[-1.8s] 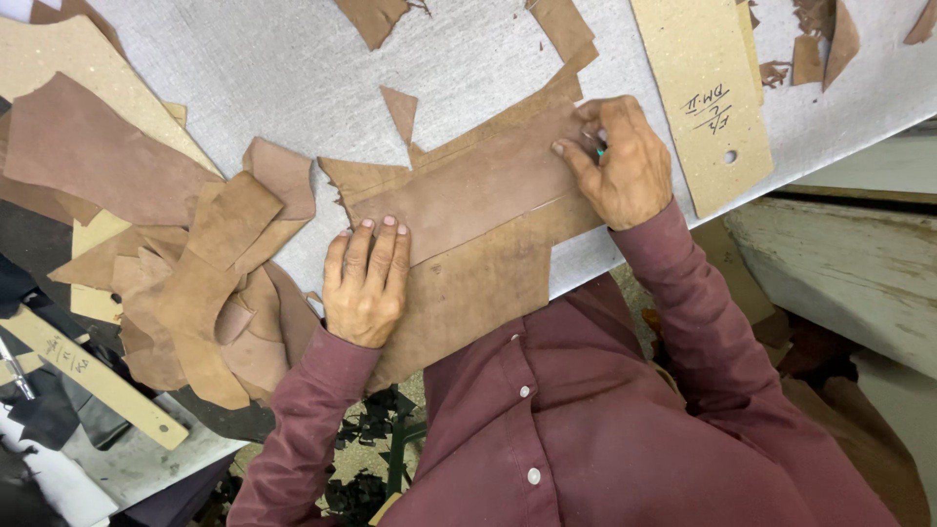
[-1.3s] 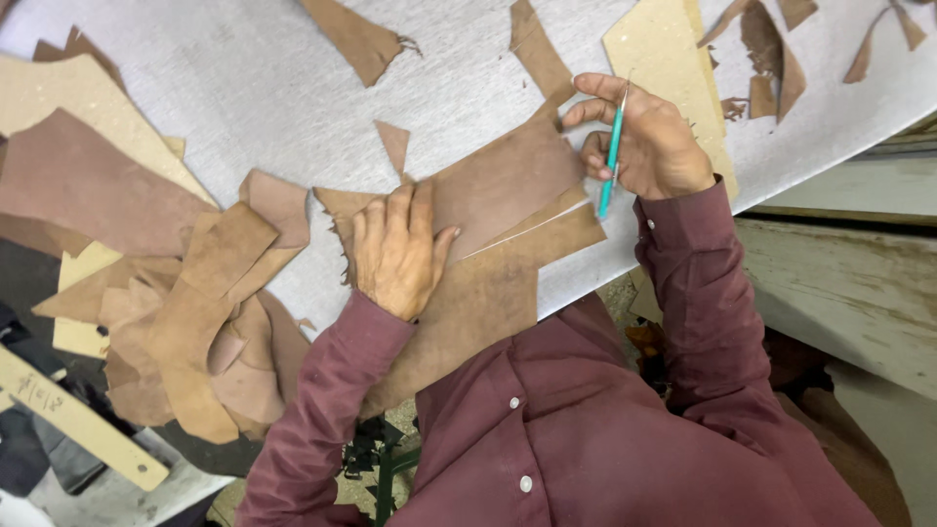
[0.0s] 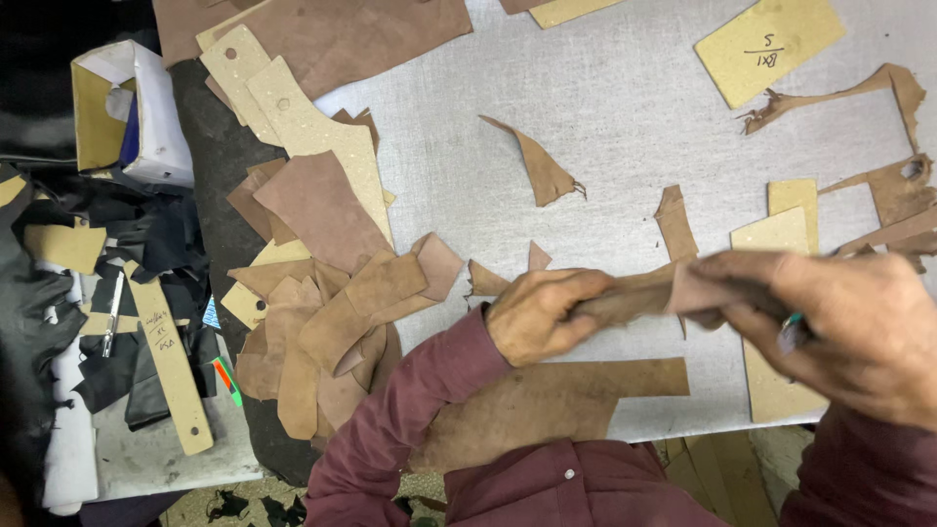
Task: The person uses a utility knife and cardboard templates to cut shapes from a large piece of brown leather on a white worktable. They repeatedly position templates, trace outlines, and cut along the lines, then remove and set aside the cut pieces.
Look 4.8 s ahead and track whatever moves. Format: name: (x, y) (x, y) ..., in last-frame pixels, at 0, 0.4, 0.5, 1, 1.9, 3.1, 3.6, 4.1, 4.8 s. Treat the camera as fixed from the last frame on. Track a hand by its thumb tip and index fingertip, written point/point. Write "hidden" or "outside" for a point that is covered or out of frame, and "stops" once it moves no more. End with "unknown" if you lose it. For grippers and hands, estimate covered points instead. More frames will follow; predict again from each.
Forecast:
teal utility knife: (788, 322) (630, 272) (620, 297) (653, 318) hidden (770, 513) (667, 362) (718, 316) (792, 249)
stacked rectangular leather panels: (659, 293) (518, 246) (472, 70) hidden hidden hidden hidden hidden hidden
large brown leather hide: (520, 413) (520, 413) (520, 413) (520, 413) (520, 413) (520, 413) (526, 397) (643, 322) (617, 305)
labelled cardboard template: (776, 315) (776, 315) (776, 315) (776, 315) (752, 303) (723, 466) (723, 466) (723, 466) hidden
left hand: (613, 326)/(612, 281) (510, 211)/(522, 190) (455, 64)/(457, 45) outside (623, 444)/(601, 363) (620, 488)/(602, 417) (474, 368)/(457, 359) (589, 255)/(569, 237) (580, 419)/(569, 418)
right hand: (722, 305)/(713, 257) (606, 267)/(618, 248) (588, 294)/(601, 278) (624, 300)/(633, 284) (762, 349)/(814, 340) (745, 485)/(756, 469) (637, 362)/(651, 357) (871, 277)/(897, 266) (764, 252)/(783, 247)

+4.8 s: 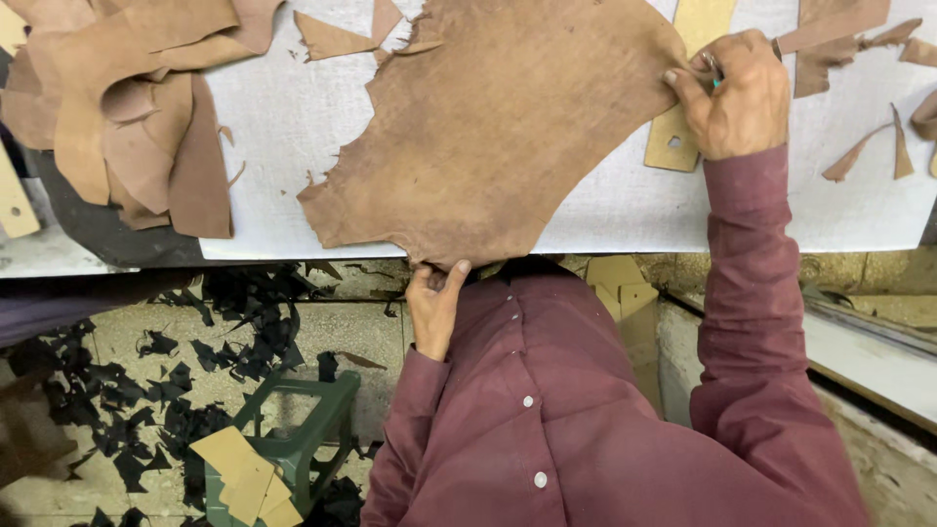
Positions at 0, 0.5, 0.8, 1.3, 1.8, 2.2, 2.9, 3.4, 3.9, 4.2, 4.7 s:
teal utility knife: (713, 73) (861, 171) (806, 192) (684, 269) (596, 228) (595, 233) (595, 264) (590, 264) (588, 263) (587, 263) (586, 231)
large brown leather hide: (505, 124) (531, 215) (530, 33) (497, 124) (493, 123) (524, 126) (520, 137) (511, 130) stops
thin L-shaped leather strip: (466, 64) (466, 64) hidden hidden hidden hidden hidden hidden outside outside outside
small pinkish leather triangle: (385, 18) (385, 18) (385, 18) (385, 18) (385, 18) (385, 18) (414, 44) outside outside stops
left hand: (463, 263)/(456, 265) (317, 214)/(318, 231) (287, 139)/(261, 92) (345, 210)/(311, 190) (365, 31)/outside (407, 158)/(410, 146) (400, 83)/(425, 57) (398, 38)/(405, 34) (477, 35)/outside outside (477, 56)/outside
right hand: (682, 77)/(704, 69) (823, 138)/(815, 146) (775, 135)/(784, 138) (655, 243)/(688, 231) (582, 206)/(605, 174) (586, 211)/(610, 180) (569, 218)/(595, 187) (563, 215)/(593, 185) (559, 215)/(589, 185) (559, 215)/(589, 186) (576, 210)/(609, 176)

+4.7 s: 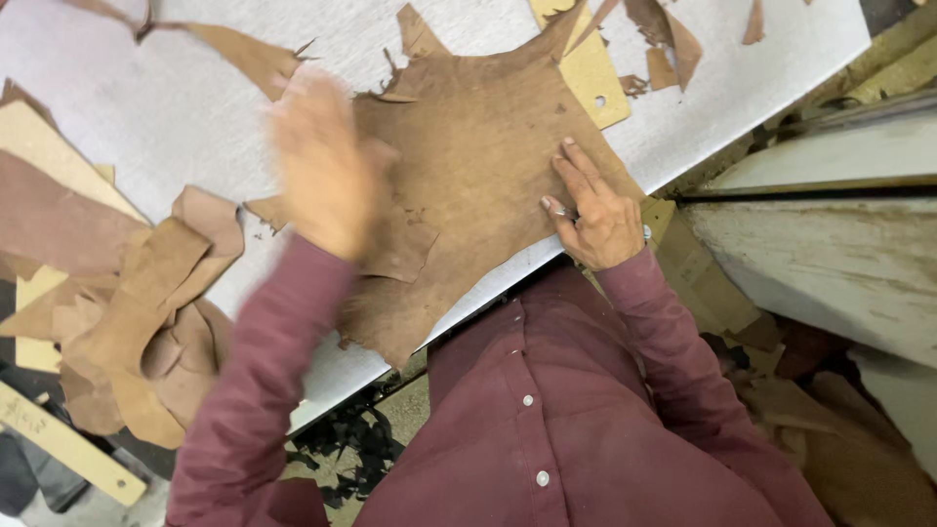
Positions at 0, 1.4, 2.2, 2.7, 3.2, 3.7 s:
teal utility knife: (571, 214) (598, 180) (339, 264) (345, 258) (336, 273) (378, 262)
wide labelled cardboard template: (32, 321) (32, 321) (60, 271) outside outside outside
curved tan leather piece: (132, 315) (132, 315) (275, 304) (270, 301) (272, 306) (271, 314)
left hand: (393, 139)/(323, 73) (255, 279)/(145, 298) (82, 294)/(9, 281) (1, 341)/outside (30, 316)/(4, 285) (13, 294)/outside
right hand: (551, 202)/(560, 159) (574, 200)/(563, 185) (320, 274)/(290, 243) (329, 262)/(305, 241) (325, 273)/(299, 253) (377, 245)/(367, 224)

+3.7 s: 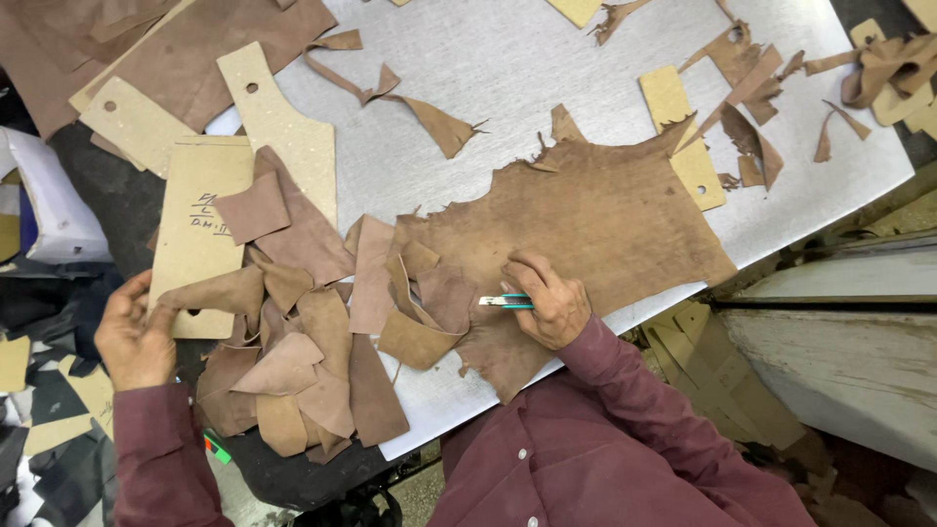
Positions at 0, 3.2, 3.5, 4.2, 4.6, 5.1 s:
teal utility knife: (508, 302) (551, 338) (704, 288) (667, 171) (739, 203) (837, 247)
plain tapered cardboard template: hidden hidden hidden (556, 214) (679, 167) (685, 202)
wide labelled cardboard template: (202, 234) (243, 312) stops
curved tan leather piece: (414, 329) (414, 329) (414, 329) (414, 329) (414, 329) (375, 304)
pinkish-brown leather offcut: hidden hidden hidden (539, 290) (298, 274) hidden
right hand: (507, 287)/(507, 267) (558, 335)/(553, 298) (683, 285)/(711, 249) (639, 195)/(640, 181) (776, 162)/(781, 162) (801, 233)/(802, 224)

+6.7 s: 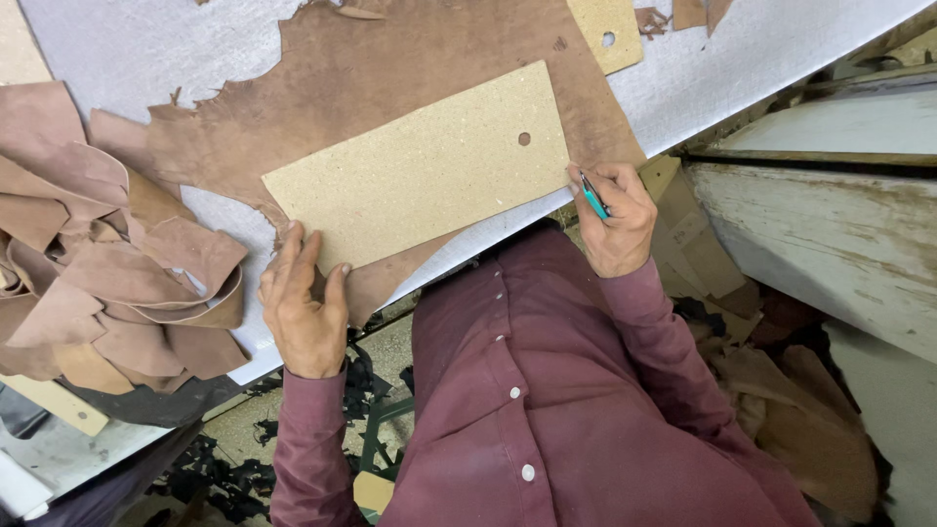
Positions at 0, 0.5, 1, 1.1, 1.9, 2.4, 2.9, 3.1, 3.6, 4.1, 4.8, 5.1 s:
teal utility knife: (593, 198) (524, 355) (584, 203) (588, 202) (601, 189) (402, 252) (613, 190) (618, 163) (583, 192) (587, 192) (386, 263) (441, 231)
plain tapered cardboard template: (425, 170) (406, 191) (425, 169) (427, 167) (433, 162) (446, 156) (434, 168) (430, 164) (426, 167) (428, 165) stops
left hand: (343, 271)/(315, 235) (339, 272)/(317, 238) (344, 274)/(303, 241) (346, 275)/(302, 241) (346, 274)/(306, 235) (338, 203)/(360, 162) (346, 269)/(320, 233) (353, 271)/(324, 236) (354, 277)/(321, 244) (360, 274)/(328, 241) (392, 176)/(433, 143) (372, 213)/(430, 155)
right hand: (575, 185)/(576, 164) (515, 296)/(515, 274) (572, 193)/(574, 164) (574, 191)/(576, 162) (580, 179)/(586, 159) (445, 243)/(421, 237) (603, 175)/(616, 148) (601, 156)/(612, 125) (577, 189)/(574, 153) (584, 192)/(584, 153) (403, 279)/(366, 262) (380, 281)/(356, 259)

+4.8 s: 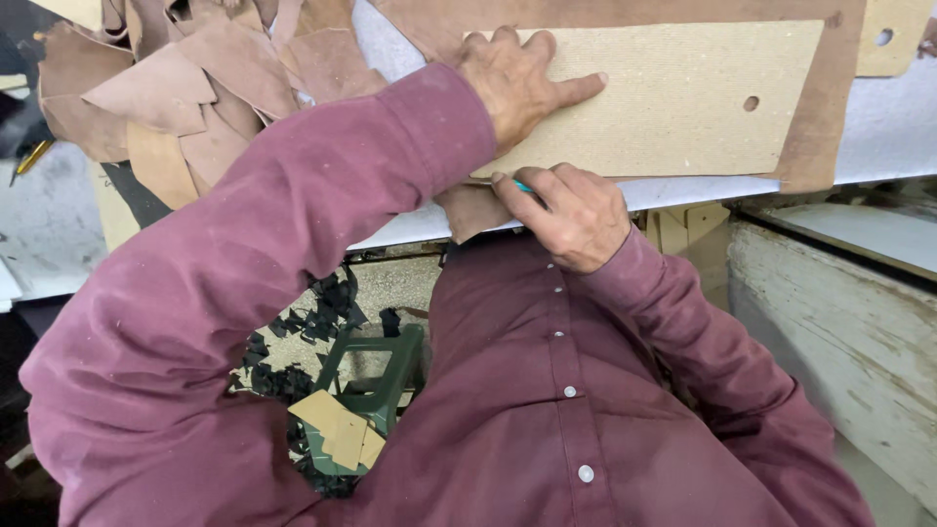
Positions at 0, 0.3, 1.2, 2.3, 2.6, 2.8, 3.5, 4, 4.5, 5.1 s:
teal utility knife: (520, 186) (593, 176) (802, 148) (739, 117) (567, 30) (558, 39) (892, 57) (844, 34) (497, 123) hidden
left hand: (541, 99)/(599, 82) (498, 131)/(588, 93) (617, 157)/(670, 96) (621, 181)/(648, 91) (628, 244)/(608, 136) (626, 251)/(607, 144) (594, 252)/(581, 126) (591, 239)/(591, 111) (570, 52)/(624, 50) (593, 81)/(654, 81)
right hand: (527, 211)/(502, 176) (498, 203)/(488, 169) (788, 149)/(820, 122) (733, 119)/(745, 101) (535, 51)/(508, 23) (518, 60)/(495, 32) (834, 60)/(824, 41) (866, 43)/(856, 26) (496, 153)/(508, 119) (480, 169)/(485, 134)

